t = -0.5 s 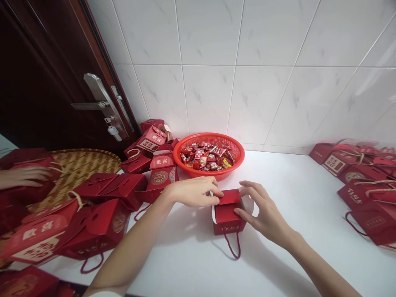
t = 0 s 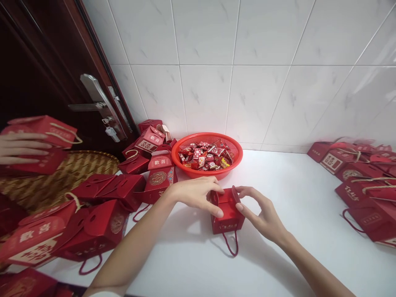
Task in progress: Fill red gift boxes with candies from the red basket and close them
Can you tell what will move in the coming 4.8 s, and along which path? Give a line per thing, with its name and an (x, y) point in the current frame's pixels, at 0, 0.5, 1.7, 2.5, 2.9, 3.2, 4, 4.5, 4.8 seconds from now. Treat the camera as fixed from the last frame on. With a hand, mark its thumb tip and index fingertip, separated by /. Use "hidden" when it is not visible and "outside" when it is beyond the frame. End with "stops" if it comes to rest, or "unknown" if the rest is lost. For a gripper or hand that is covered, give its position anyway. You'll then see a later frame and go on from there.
red gift box with red cord handles: (227, 213) (231, 212) (236, 214) (241, 226) (263, 226) (258, 216) (390, 273) outside outside
left hand: (224, 219)/(223, 200) (237, 202)/(231, 194) (238, 204)/(227, 189) (241, 166)/(238, 169) (263, 166)/(264, 159) (260, 172)/(243, 149) (239, 207)/(240, 200) (235, 207)/(238, 206) (231, 206)/(238, 206)
right hand: (238, 203)/(238, 200) (238, 202)/(234, 199) (252, 224)/(257, 215) (263, 179)/(259, 180) (250, 174)/(254, 169) (251, 166)/(259, 161) outside outside unknown

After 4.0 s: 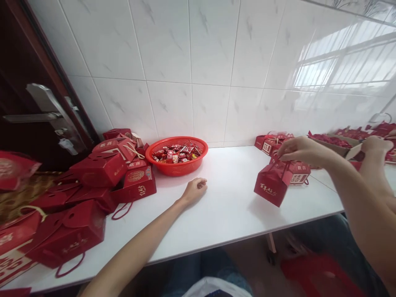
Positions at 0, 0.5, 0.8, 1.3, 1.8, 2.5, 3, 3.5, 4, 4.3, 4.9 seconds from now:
red gift box with red cord handles: (273, 183) (312, 184) (305, 184) (295, 182) stops
red gift box with round gold emblem: (100, 169) (100, 169) (100, 169) (109, 167) (152, 168) (199, 170) (201, 178) (205, 188) (219, 204) (212, 197) (198, 192)
left hand: (208, 185)/(209, 181) (206, 187)/(208, 186) (203, 187)/(207, 185) (122, 148)/(116, 142) unknown
right hand: (278, 157)/(278, 158) (309, 163)/(312, 163) unknown

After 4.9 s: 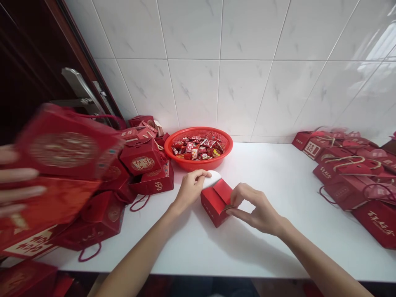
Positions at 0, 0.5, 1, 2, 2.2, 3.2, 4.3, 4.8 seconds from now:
red gift box with round gold emblem: (217, 200) (221, 201) (221, 201) (221, 195) (221, 195) (213, 189) stops
left hand: (206, 175)/(211, 177) (211, 181)/(220, 181) (219, 181)/(222, 192) (214, 188)/(217, 173) (214, 189)/(215, 169) (196, 196)/(206, 173) (192, 156)/(197, 157) (194, 145)/(196, 145)
right hand: (229, 210)/(237, 211) (229, 214)/(237, 217) (221, 208)/(229, 211) (229, 199)/(229, 171) (228, 201)/(227, 172) (220, 196)/(228, 172) (225, 153)/(224, 149) (218, 139)/(217, 143)

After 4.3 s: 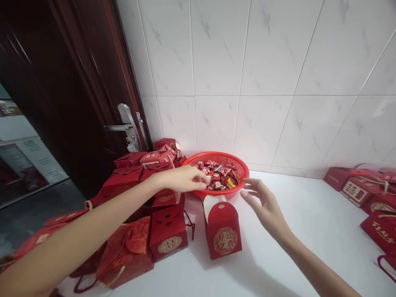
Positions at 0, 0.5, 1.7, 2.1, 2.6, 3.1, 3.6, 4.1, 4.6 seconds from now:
handful of wrapped candies: hidden hidden hidden (221, 163) (227, 165) (235, 167) (234, 166) (226, 164) (221, 163)
left hand: (206, 188)/(210, 188) (209, 172)/(211, 171) (217, 171)/(224, 155) (217, 168)/(224, 157) (208, 167)/(214, 168) (220, 178)/(227, 171) (223, 172)/(220, 171) (221, 160)/(222, 156) (224, 157)/(221, 158)
right hand: (241, 191)/(240, 183) (234, 172)/(233, 175) (226, 172)/(228, 166) (219, 169)/(221, 163) (224, 164)/(227, 161) (236, 161)/(239, 162) (235, 160)/(237, 161) (224, 161)/(226, 163) (218, 165)/(223, 164)

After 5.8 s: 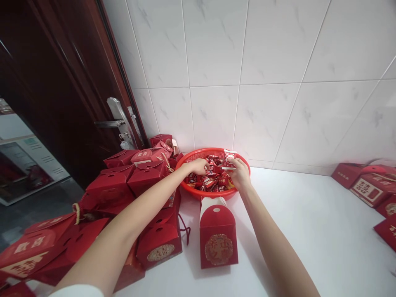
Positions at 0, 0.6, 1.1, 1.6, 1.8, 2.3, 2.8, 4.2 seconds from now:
red gift box with round gold emblem: (218, 236) (218, 236) (218, 236) (218, 236) (218, 236) (218, 236) (218, 236) (240, 280)
handful of wrapped candies: (229, 163) (228, 161) (223, 160) (230, 161) (229, 160) (230, 160) (229, 161) (215, 190)
left hand: (209, 173)/(209, 170) (215, 157)/(216, 152) (221, 158)/(219, 151) (207, 176)/(211, 173) (205, 180)/(212, 176) (212, 166)/(206, 168) (213, 154)/(206, 161) (219, 261)/(200, 267)
right hand: (227, 158)/(231, 161) (226, 158)/(230, 160) (222, 159)/(223, 159) (225, 157)/(228, 160) (226, 157)/(229, 159) (227, 155)/(230, 158) (224, 157)/(227, 158) (214, 197)/(215, 191)

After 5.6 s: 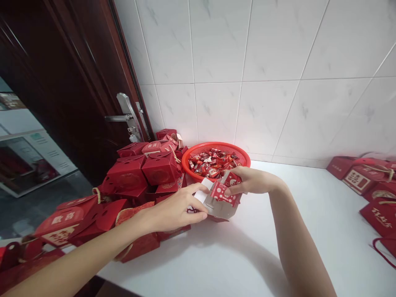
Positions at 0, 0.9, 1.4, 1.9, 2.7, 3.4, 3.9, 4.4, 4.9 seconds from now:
red gift box with round gold emblem: (218, 204) (219, 211) (219, 211) (220, 215) (219, 213) (220, 215) (219, 220) (221, 220) (232, 216)
handful of wrapped candies: (225, 189) (217, 206) (218, 205) (216, 206) hidden hidden hidden hidden hidden
left hand: (207, 214)/(204, 226) (204, 220)/(198, 236) (204, 224)/(204, 236) (204, 223)/(199, 238) (220, 213)/(224, 209) (221, 209)/(228, 191) (211, 204)/(213, 196) (219, 219)/(218, 213) (228, 215)/(231, 206)
right hand: (225, 193)/(231, 190) (211, 199)/(217, 197) (218, 198)/(213, 199) (223, 204)/(211, 202) (228, 217)/(222, 207) (228, 223)/(225, 223) (228, 218)/(228, 212) (227, 215)/(230, 205) (229, 229)/(228, 198)

